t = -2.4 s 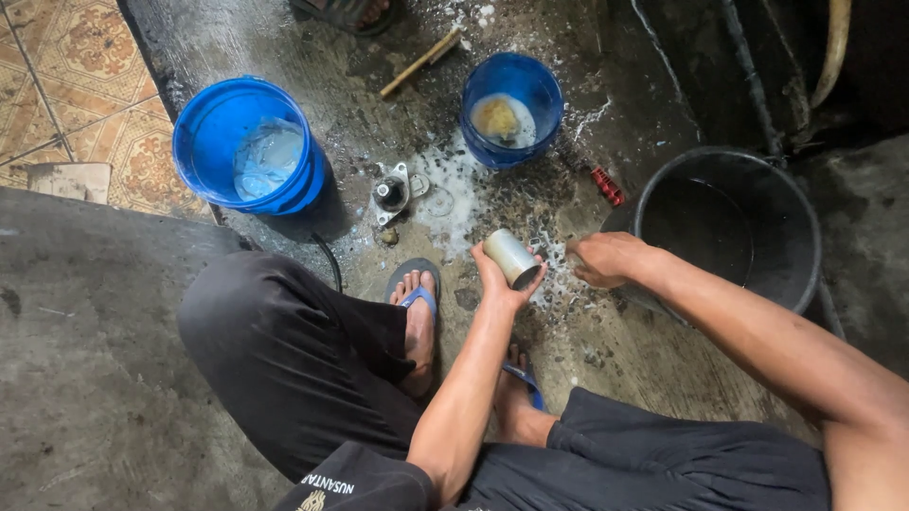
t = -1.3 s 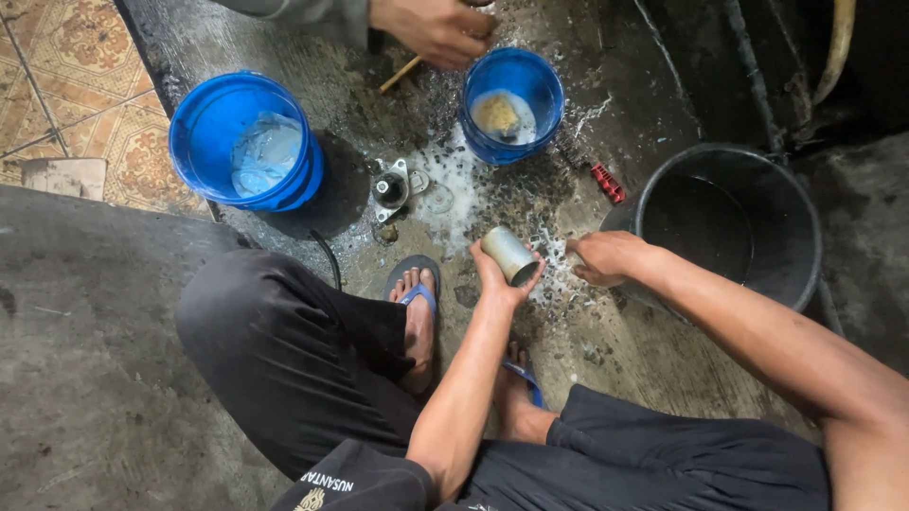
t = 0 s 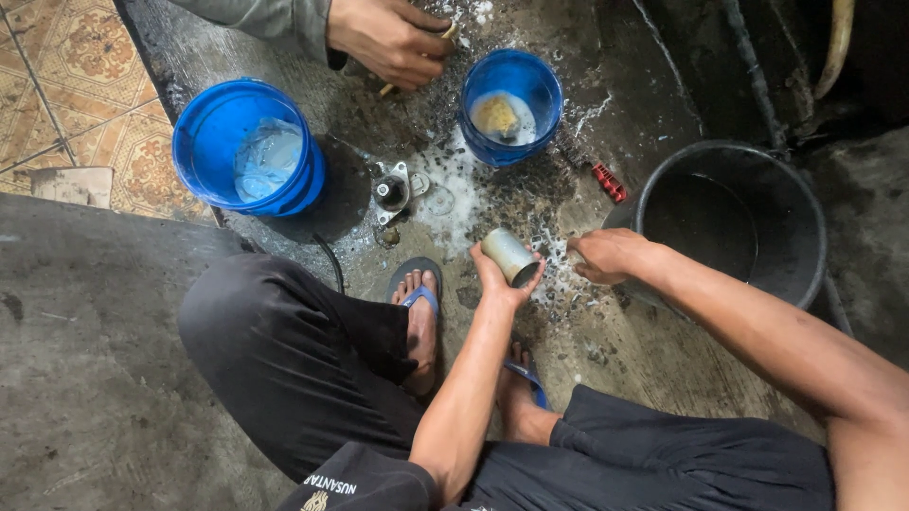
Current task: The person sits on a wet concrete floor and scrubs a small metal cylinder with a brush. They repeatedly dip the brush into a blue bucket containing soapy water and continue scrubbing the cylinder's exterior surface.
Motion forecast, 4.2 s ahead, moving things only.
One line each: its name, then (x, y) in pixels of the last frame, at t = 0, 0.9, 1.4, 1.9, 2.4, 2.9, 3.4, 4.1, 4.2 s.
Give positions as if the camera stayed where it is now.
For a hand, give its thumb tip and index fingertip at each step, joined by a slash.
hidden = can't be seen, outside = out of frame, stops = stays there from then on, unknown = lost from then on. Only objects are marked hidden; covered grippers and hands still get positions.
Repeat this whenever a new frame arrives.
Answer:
left hand: (481, 239)/(523, 244) (480, 239)/(522, 243) (480, 242)/(523, 242) (479, 242)/(523, 243) (480, 242)/(524, 244) (479, 242)/(523, 245) (481, 242)/(523, 245) (474, 229)/(508, 237) (470, 229)/(502, 237)
right hand: (575, 268)/(571, 250) (575, 268)/(573, 251) (573, 268)/(575, 255) (576, 270)/(571, 253) (574, 269)/(572, 253) (572, 269)/(575, 256) (574, 270)/(572, 255) (489, 196)/(478, 173) (459, 171)/(443, 153)

